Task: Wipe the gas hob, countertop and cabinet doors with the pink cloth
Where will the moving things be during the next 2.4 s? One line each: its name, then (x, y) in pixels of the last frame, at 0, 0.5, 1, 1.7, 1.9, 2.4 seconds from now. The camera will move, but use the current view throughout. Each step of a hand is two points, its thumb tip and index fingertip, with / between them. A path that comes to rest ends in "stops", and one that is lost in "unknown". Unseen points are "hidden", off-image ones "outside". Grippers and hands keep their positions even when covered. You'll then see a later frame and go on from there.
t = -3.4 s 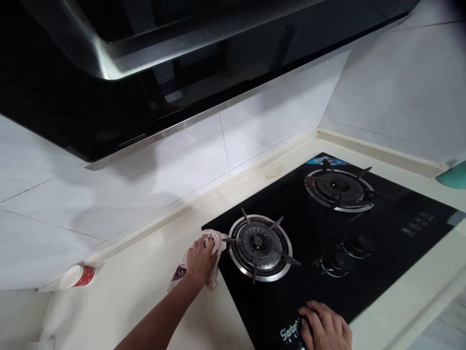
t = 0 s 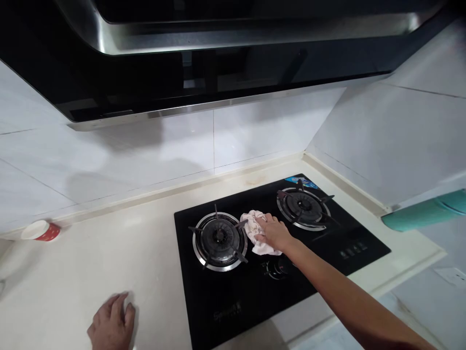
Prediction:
pink cloth: (261, 232) (261, 258) (265, 278) outside (185, 335) (232, 306)
right hand: (257, 237)/(256, 222) (252, 257)/(253, 250) (261, 281)/(258, 276) outside outside/(189, 314) (228, 324)/(228, 296)

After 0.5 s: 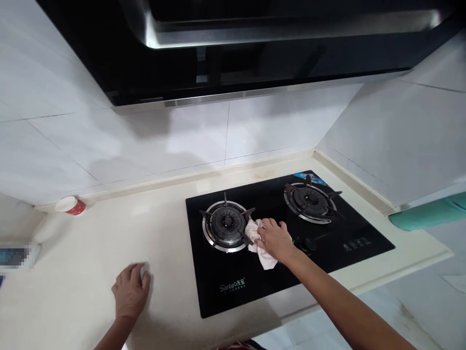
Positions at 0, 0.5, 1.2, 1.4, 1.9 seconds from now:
pink cloth: (265, 243) (268, 260) (174, 327) (196, 293) (236, 281)
right hand: (257, 241)/(258, 236) (264, 261)/(261, 258) (171, 334)/(169, 306) (206, 307)/(200, 277) (231, 295)/(232, 272)

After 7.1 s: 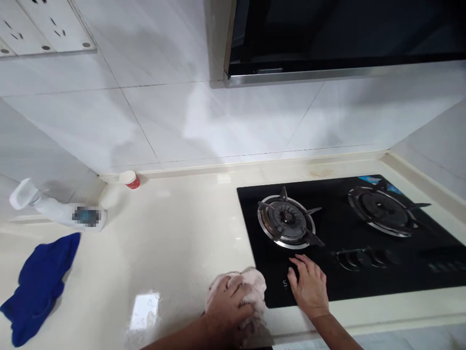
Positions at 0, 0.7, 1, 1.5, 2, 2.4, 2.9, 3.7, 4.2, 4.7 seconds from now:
pink cloth: hidden (252, 247) (259, 307) (223, 263) (228, 249) (176, 245) (211, 263) (202, 303) (210, 302) (151, 349)
right hand: (292, 269)/(291, 260) (292, 266)/(290, 258) (292, 267)/(291, 259) (292, 268)/(291, 260) (292, 271)/(292, 261) (292, 272)/(291, 262) (292, 271)/(292, 262) (277, 275)/(275, 263) (204, 311)/(201, 286) outside

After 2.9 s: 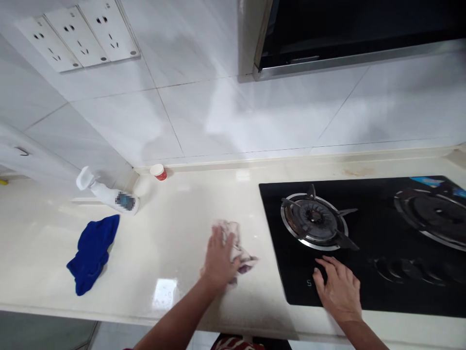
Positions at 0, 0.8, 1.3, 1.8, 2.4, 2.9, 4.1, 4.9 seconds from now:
pink cloth: (231, 252) (221, 286) (228, 287) (176, 318) (233, 316) (378, 336) (164, 312) (239, 322)
left hand: (236, 258)/(233, 235) (224, 274)/(215, 255) (166, 299)/(170, 285) (145, 286)/(155, 276) (154, 282)/(157, 277) (173, 281)/(173, 271) (161, 337)/(166, 306) (247, 348)/(248, 323)
right hand: (316, 270)/(316, 262) (299, 272)/(297, 259) (222, 294)/(220, 272) outside/(160, 329) (235, 344)/(223, 329) outside/(372, 336) (243, 310)/(237, 296) (254, 307)/(246, 301)

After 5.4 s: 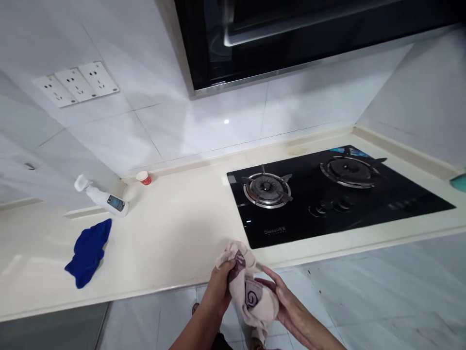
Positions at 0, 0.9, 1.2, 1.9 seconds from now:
pink cloth: (249, 287) (199, 269) (242, 255) (233, 248)
left hand: (236, 261)/(240, 257) (175, 251)/(175, 246) stops
right hand: (275, 282)/(262, 267) (194, 291)/(187, 273) (242, 271)/(233, 256) (220, 260)/(218, 246)

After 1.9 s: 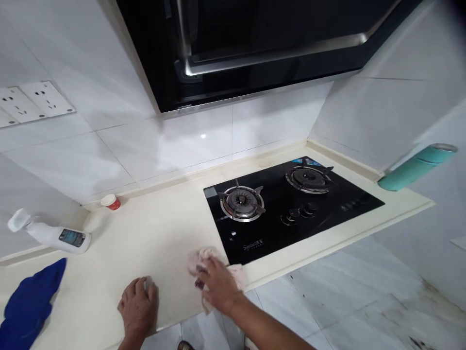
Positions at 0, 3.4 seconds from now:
pink cloth: (214, 273) (345, 177)
right hand: (201, 290)/(198, 274) (343, 173)/(339, 169)

